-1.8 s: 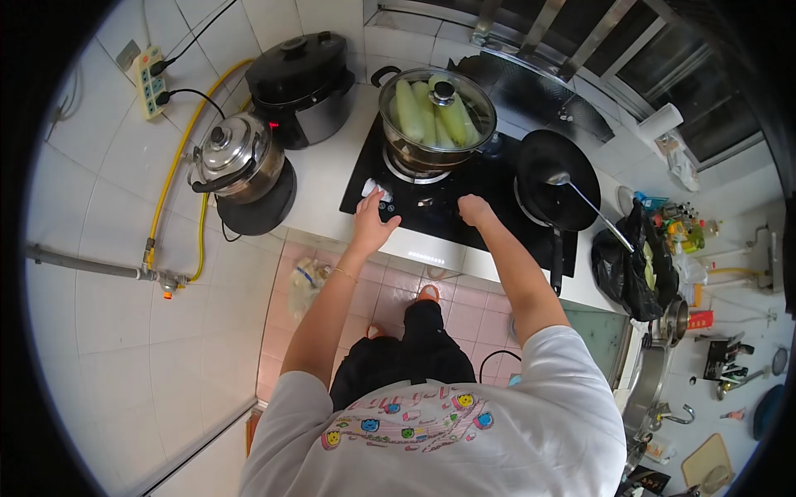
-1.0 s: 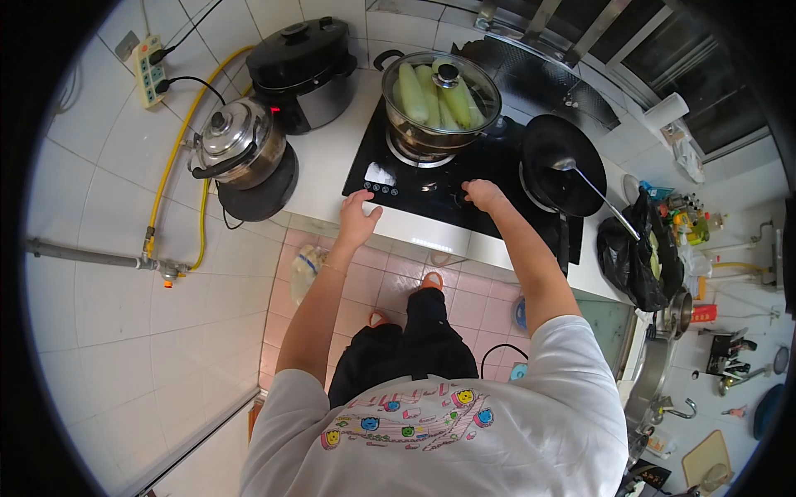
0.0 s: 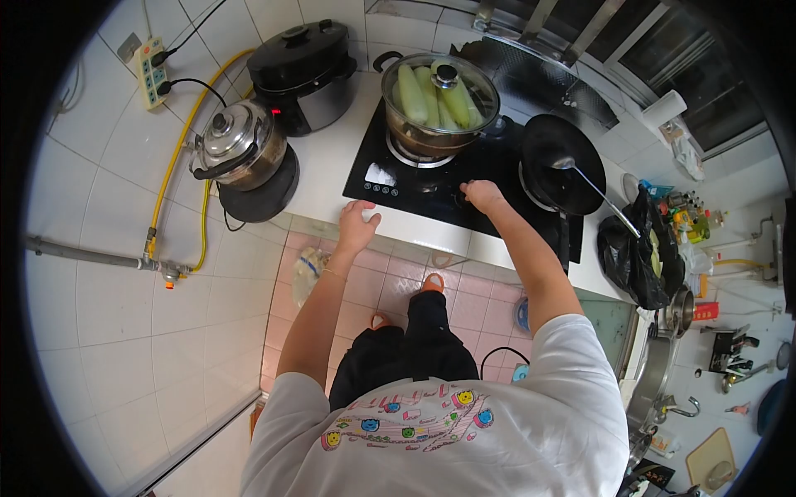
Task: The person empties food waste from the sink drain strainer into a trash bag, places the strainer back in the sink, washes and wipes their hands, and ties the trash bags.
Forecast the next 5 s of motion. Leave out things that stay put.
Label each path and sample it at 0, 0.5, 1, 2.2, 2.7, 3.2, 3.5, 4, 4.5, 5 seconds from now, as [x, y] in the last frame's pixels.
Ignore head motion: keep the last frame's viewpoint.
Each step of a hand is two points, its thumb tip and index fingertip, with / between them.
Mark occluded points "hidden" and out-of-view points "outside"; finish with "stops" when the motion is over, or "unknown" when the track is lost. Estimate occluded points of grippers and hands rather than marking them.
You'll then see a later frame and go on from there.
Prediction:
left hand: [376, 214]/[371, 206] [385, 220]/[379, 211] [388, 220]/[381, 208] [392, 220]/[386, 210] [383, 210]/[377, 201] [364, 110]/[364, 104] [373, 66]/[377, 60] [377, 66]/[380, 66] [364, 75]/[369, 73] [359, 84]/[365, 80]
right hand: [468, 198]/[468, 191] [468, 198]/[468, 192] [467, 197]/[466, 191] [467, 188]/[477, 203] [466, 189]/[465, 198] [482, 168]/[479, 184] [502, 128]/[503, 142] [503, 127]/[507, 140] [502, 121]/[507, 134] [499, 114]/[506, 124]

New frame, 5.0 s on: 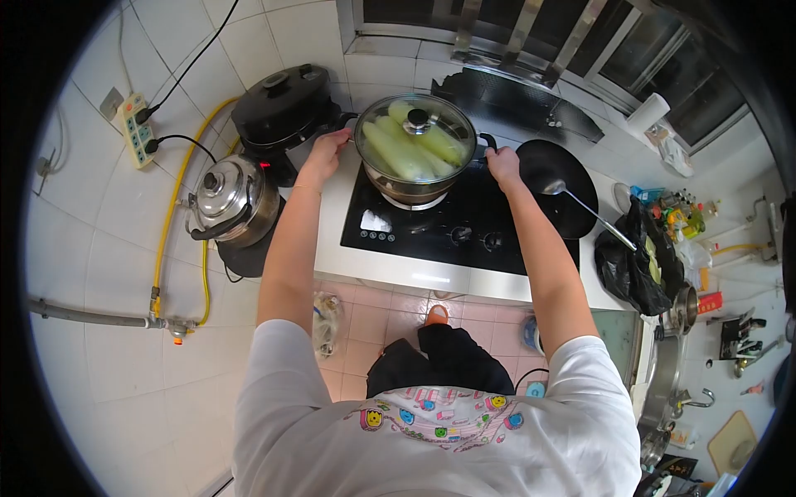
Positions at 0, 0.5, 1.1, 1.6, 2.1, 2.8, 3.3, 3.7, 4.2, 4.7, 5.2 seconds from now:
black wok: [556, 189] [556, 189] [556, 189] [556, 189] [556, 189] [556, 189] [556, 189] [556, 189] [556, 189] [565, 194] [636, 208]
metal spatula: [588, 210] [588, 210] [588, 210] [588, 210] [588, 210] [588, 210] [588, 210] [588, 210] [588, 210] [578, 209] [653, 240]
left hand: [345, 133]/[351, 128] [347, 137]/[353, 132] [351, 142]/[353, 134] [357, 158]/[349, 144] [349, 166]/[339, 152] [345, 141]/[336, 136] [342, 143]/[332, 141] [388, 163]/[390, 174] [531, 220]/[529, 228] [580, 266]/[574, 269] [625, 296]/[622, 290]
right hand: [486, 148]/[493, 157] [488, 144]/[498, 152] [492, 141]/[497, 152] [506, 181]/[503, 184] [496, 177]/[491, 177] [484, 155]/[481, 146] [490, 161]/[500, 144] [522, 232]/[530, 215] [601, 267]/[600, 260] [611, 234]/[610, 230] [667, 298]/[667, 289]

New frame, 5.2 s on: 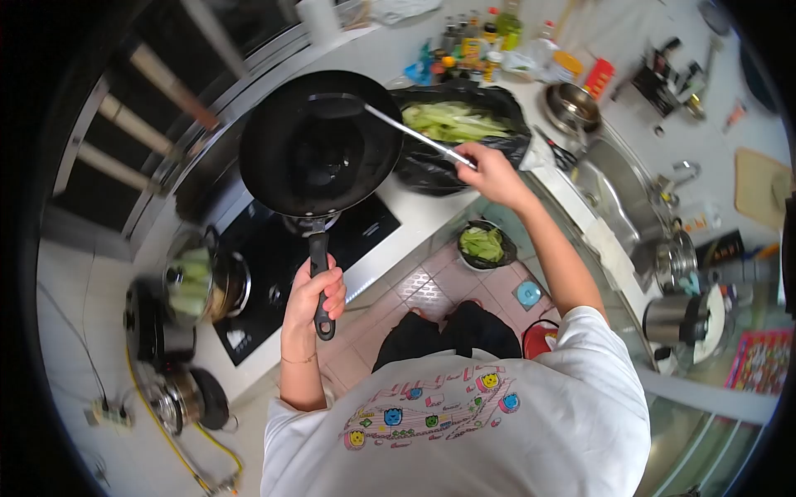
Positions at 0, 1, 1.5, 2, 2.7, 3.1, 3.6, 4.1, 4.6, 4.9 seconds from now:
black wok: [321, 143] [637, 192] [630, 182] [623, 173] [627, 185] [626, 173] [624, 173] [613, 155] [616, 155] [614, 146]
metal spatula: [398, 125] [645, 174] [651, 170] [658, 171] [658, 170] [657, 173] [666, 193] [630, 212] [645, 202] [647, 198]
left hand: [337, 270]/[329, 268] [630, 225]/[627, 220] [622, 217]/[618, 212] [613, 218]/[611, 213] [619, 218]/[616, 213] [617, 217]/[615, 212] [616, 216]/[615, 210] [600, 199]/[597, 194] [596, 189]/[594, 180] [592, 187]/[589, 178]
right hand: [458, 169]/[455, 156] [664, 191]/[662, 186] [666, 192]/[661, 199] [665, 189]/[659, 203] [670, 186]/[659, 198] [668, 190]/[662, 206] [671, 220]/[669, 223] [640, 233]/[634, 237] [650, 227]/[653, 225] [650, 223]/[654, 221]

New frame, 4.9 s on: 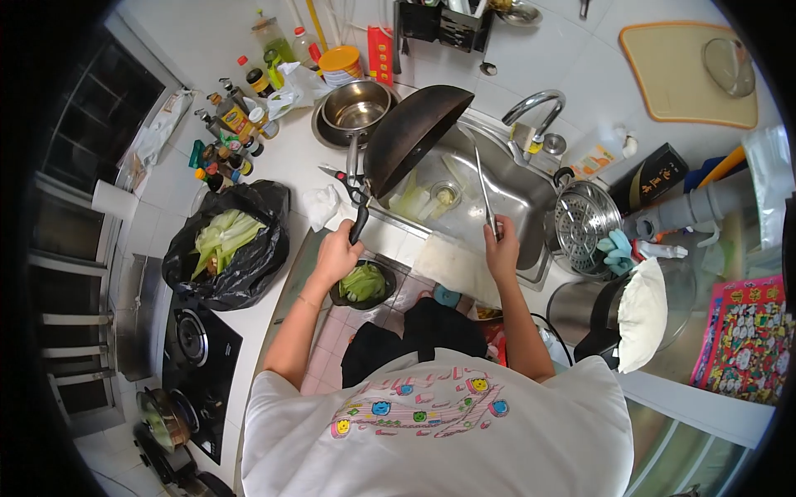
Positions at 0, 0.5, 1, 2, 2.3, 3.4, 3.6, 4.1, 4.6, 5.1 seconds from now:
black wok: [414, 137] [357, 118] [140, 320] [164, 356] [205, 336] stops
metal spatula: [481, 184] [412, 146] [142, 311] [178, 343] [176, 350] hidden hidden hidden hidden hidden
bunch of pale green corn husks: [417, 196] [417, 196] hidden hidden hidden [424, 185] [428, 185] [441, 190] [437, 180] [419, 164]
left hand: [357, 243]/[352, 230] [303, 282]/[297, 268] [199, 407]/[196, 402] [198, 399]/[199, 401] [191, 395]/[196, 395] [424, 207]/[413, 190] [431, 210]/[417, 186] [441, 202]/[439, 199] [444, 186]/[442, 181] [413, 173]/[415, 165]
right hand: [487, 226]/[496, 218] [416, 221]/[428, 208] [174, 349]/[162, 336] [192, 354]/[183, 346] [183, 356]/[176, 342] [467, 194]/[466, 184] [467, 192]/[468, 180] [447, 203]/[443, 200] [449, 196]/[443, 189] [441, 210]/[446, 209]

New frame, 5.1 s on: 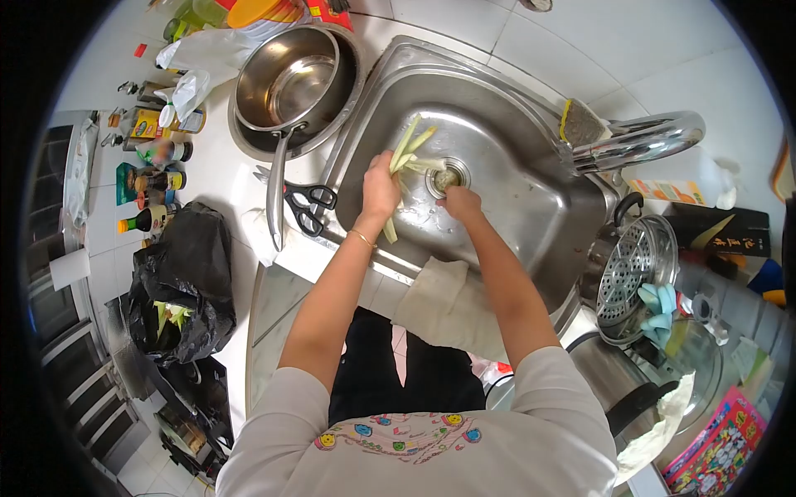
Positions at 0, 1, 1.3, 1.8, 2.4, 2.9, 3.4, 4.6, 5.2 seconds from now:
bunch of pale green corn husks: [400, 162] [346, 217] [150, 375] [126, 355] [144, 353] [130, 382] stops
round metal drain strainer: [446, 180] [438, 181] [426, 159] [99, 304] [166, 304] [167, 318] [176, 316] [167, 320] [165, 317]
left hand: [393, 170]/[396, 156] [359, 205]/[364, 186] [240, 264]/[224, 238] [130, 330]/[122, 322] [162, 336]/[145, 324] [159, 343]/[147, 331] [144, 333]/[147, 332] [148, 340]/[147, 339] [152, 336]/[150, 334]
right hand: [441, 201]/[448, 198] [448, 200]/[447, 194] [426, 205]/[425, 192] [110, 355]/[104, 344] [156, 304]/[160, 311] [158, 310]/[166, 320] [162, 313]/[169, 322] [156, 310]/[166, 320] [171, 340]/[161, 330]

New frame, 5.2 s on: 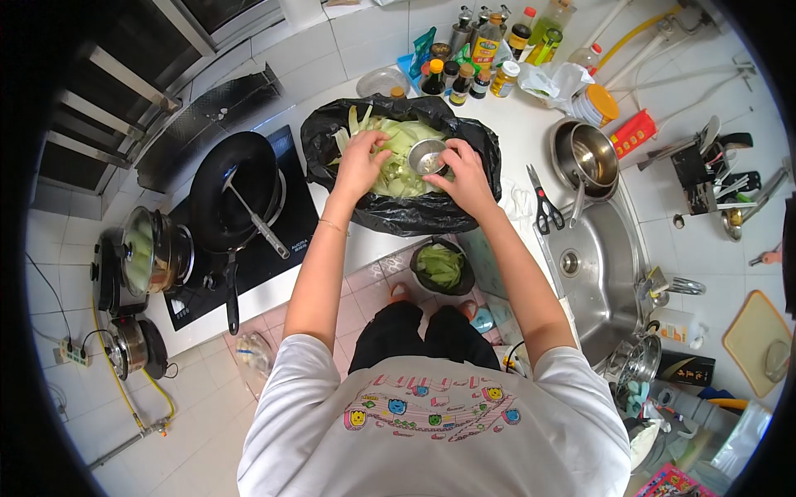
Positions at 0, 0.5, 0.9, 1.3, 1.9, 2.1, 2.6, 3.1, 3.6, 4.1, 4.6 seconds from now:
round metal drain strainer: [429, 159] [421, 166] [421, 164] [425, 165] [429, 160] [425, 164] [422, 163] [418, 171] [418, 166] [417, 169] [420, 173]
left hand: [391, 150]/[383, 145] [424, 171]/[408, 151] [418, 147]/[411, 141] [393, 130]/[386, 128] [424, 163]/[402, 147] [428, 176]/[403, 164] [416, 147]/[413, 127] [427, 160]/[421, 128] [408, 157]/[404, 130] [413, 156]/[414, 128] [396, 137]/[392, 133]

